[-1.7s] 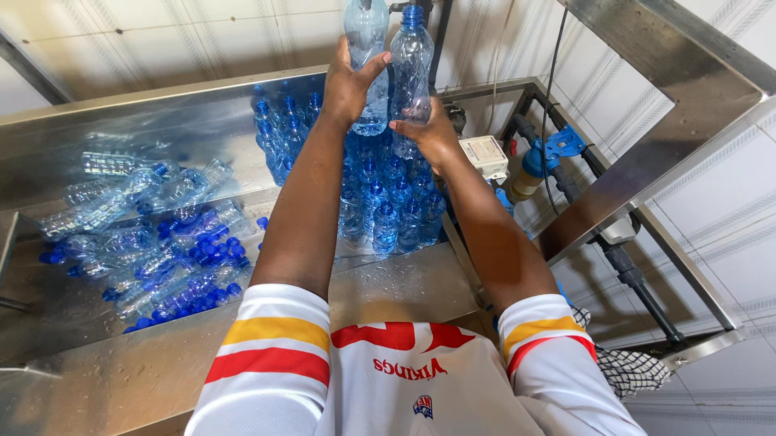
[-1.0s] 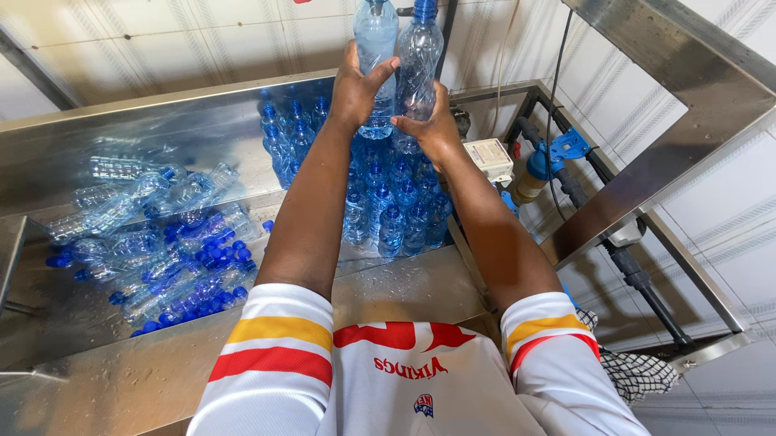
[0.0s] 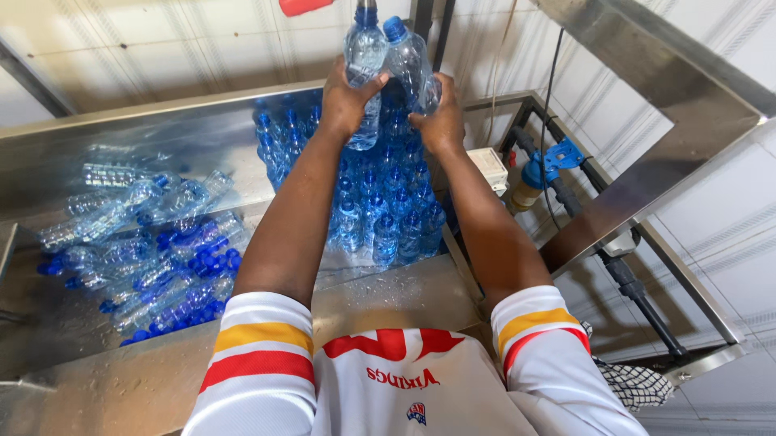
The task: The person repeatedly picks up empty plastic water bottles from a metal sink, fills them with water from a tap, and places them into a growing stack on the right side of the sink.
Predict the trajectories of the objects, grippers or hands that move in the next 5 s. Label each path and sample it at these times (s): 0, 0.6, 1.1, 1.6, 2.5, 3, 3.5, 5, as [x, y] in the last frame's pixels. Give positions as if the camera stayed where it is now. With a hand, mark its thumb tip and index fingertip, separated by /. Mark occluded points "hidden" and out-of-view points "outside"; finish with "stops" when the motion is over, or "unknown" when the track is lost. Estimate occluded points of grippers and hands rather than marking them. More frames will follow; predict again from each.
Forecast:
clear plastic bottle with blue neck: [364, 80] [342, 226] [341, 238] [337, 241] hidden hidden hidden hidden
clear plastic bottle with blue neck: [413, 70] [360, 93] [352, 97] [339, 102] [341, 69] [345, 79] [346, 77] [348, 69]
clear plastic bottle with blue neck: hidden hidden [149, 300] [147, 297] [382, 75] [392, 85] [391, 88] [401, 60]
left hand: [396, 68]/[363, 42] [369, 238]/[349, 219] [364, 254]/[360, 222] [217, 288]/[218, 271] [352, 27]/[333, 5] [391, 36]/[361, 13] [395, 31]/outside [388, 51]/[353, 23]
right hand: [404, 116]/[430, 66] [336, 107]/[386, 66] [348, 103]/[398, 62] [353, 103]/[390, 58] [370, 127]/[366, 96] [377, 119]/[397, 95] [383, 122]/[402, 90] [400, 104]/[426, 58]

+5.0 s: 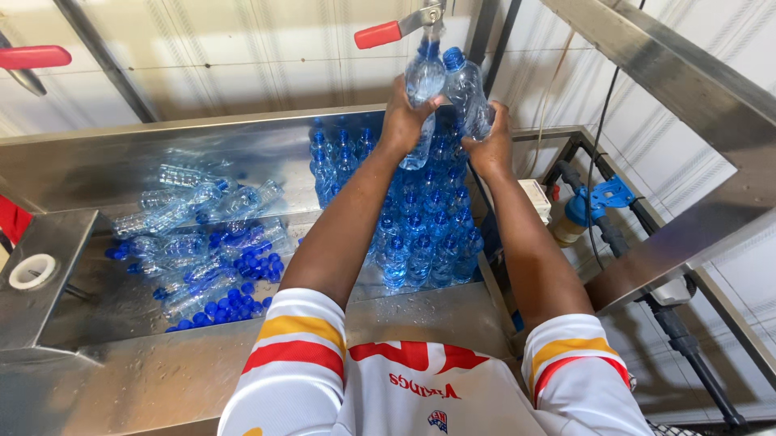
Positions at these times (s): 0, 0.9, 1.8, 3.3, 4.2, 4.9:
clear plastic bottle with blue neck: [421, 103] [365, 240] [351, 242] hidden hidden hidden
clear plastic bottle with blue neck: [468, 97] [426, 127] [406, 129] [433, 97] [428, 112] [424, 105]
clear plastic bottle with blue neck: hidden [204, 291] [172, 297] [456, 130] [496, 172] [470, 130]
left hand: [455, 88]/[423, 60] [384, 244]/[372, 221] [214, 289]/[211, 268] [456, 88]/[433, 70] [453, 87]/[436, 68] [454, 82]/[417, 60]
right hand: [457, 135]/[487, 95] [413, 142]/[472, 105] [422, 139]/[453, 96] [438, 157]/[442, 120] [465, 191]/[512, 174] [450, 168]/[486, 125]

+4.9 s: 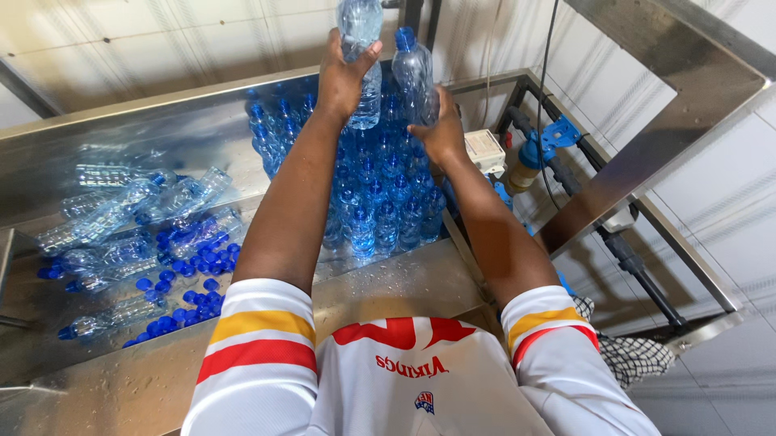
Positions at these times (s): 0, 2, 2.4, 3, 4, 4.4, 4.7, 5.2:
clear plastic bottle with blue neck: [415, 85] [380, 112] [376, 92] [368, 51] [367, 78] [368, 76] [367, 73] [363, 68]
clear plastic bottle with blue neck: [114, 319] [70, 315] [58, 251] [398, 71] [414, 90] [411, 93] [411, 86] [415, 53]
left hand: [390, 32]/[347, 12] [149, 327]/[140, 306] [144, 255]/[99, 277] [411, 87]/[381, 25] [406, 42]/outside [406, 42]/outside [402, 45]/[339, 8] [396, 57]/[346, 27]
right hand: [401, 128]/[431, 77] [363, 92]/[385, 57] unknown

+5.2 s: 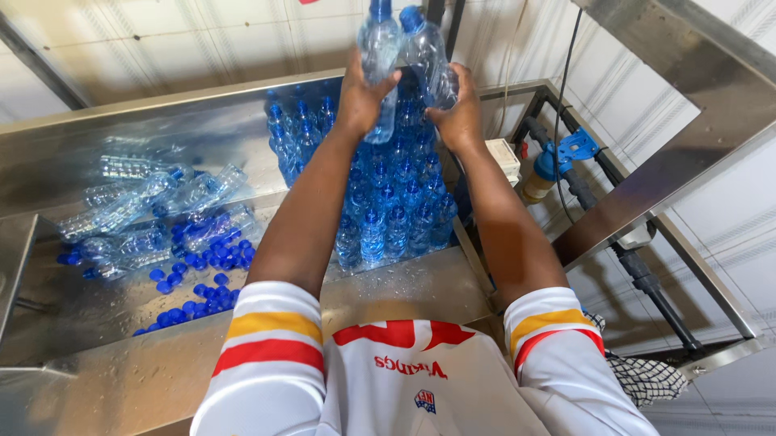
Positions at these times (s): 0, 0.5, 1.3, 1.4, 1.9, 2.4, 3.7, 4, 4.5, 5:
clear plastic bottle with blue neck: [378, 73] [279, 173] [323, 231] [323, 231] [323, 231] [323, 231] hidden hidden hidden hidden
clear plastic bottle with blue neck: [429, 61] [378, 93] [405, 101] [406, 101] [406, 102] [400, 90] [386, 71] [384, 68] [385, 60] [378, 75]
clear plastic bottle with blue neck: hidden hidden hidden hidden [201, 230] [167, 186] [425, 102] [423, 94] [427, 84] [426, 60]
left hand: [411, 63]/[364, 32] [304, 180]/[280, 164] [299, 239]/[293, 215] [266, 234]/[255, 223] [212, 245]/[209, 232] [192, 207]/[199, 177] [421, 57]/[394, 37] [418, 54]/[380, 28] [416, 54]/[383, 31] [407, 69]/[374, 47]
right hand: [419, 109]/[444, 54] [352, 95]/[383, 53] [370, 101]/[422, 50] [373, 102]/[423, 52] [370, 99]/[419, 50] [364, 107]/[420, 68] [406, 141]/[423, 104] [403, 141]/[438, 92] [407, 131]/[441, 75] [419, 112]/[443, 52]

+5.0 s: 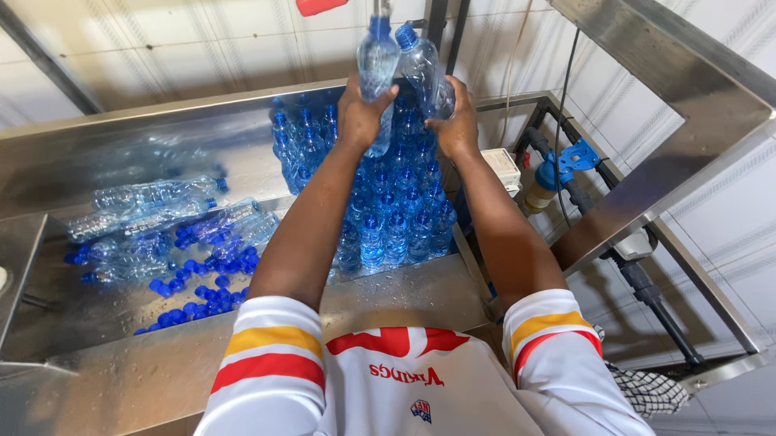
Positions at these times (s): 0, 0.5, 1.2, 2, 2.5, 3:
clear plastic bottle with blue neck: [377, 87] [297, 229] [336, 256] stops
clear plastic bottle with blue neck: [424, 73] [376, 109] [405, 108] [405, 112] [416, 105] [420, 106]
clear plastic bottle with blue neck: hidden hidden [242, 221] [228, 239] [171, 245] [178, 237]
bunch of blue bottle caps: [295, 240] [295, 240] [295, 240] [246, 250] [228, 247] [228, 247]
left hand: [404, 81]/[374, 60] [322, 231]/[298, 218] [320, 273]/[323, 249] [285, 262]/[273, 238] [212, 245]/[180, 244] [200, 247]/[165, 248]
right hand: [418, 123]/[441, 65] [352, 109]/[384, 61] [380, 109]/[421, 65] [388, 110]/[413, 70] [394, 107]/[434, 69] [392, 110]/[435, 73]

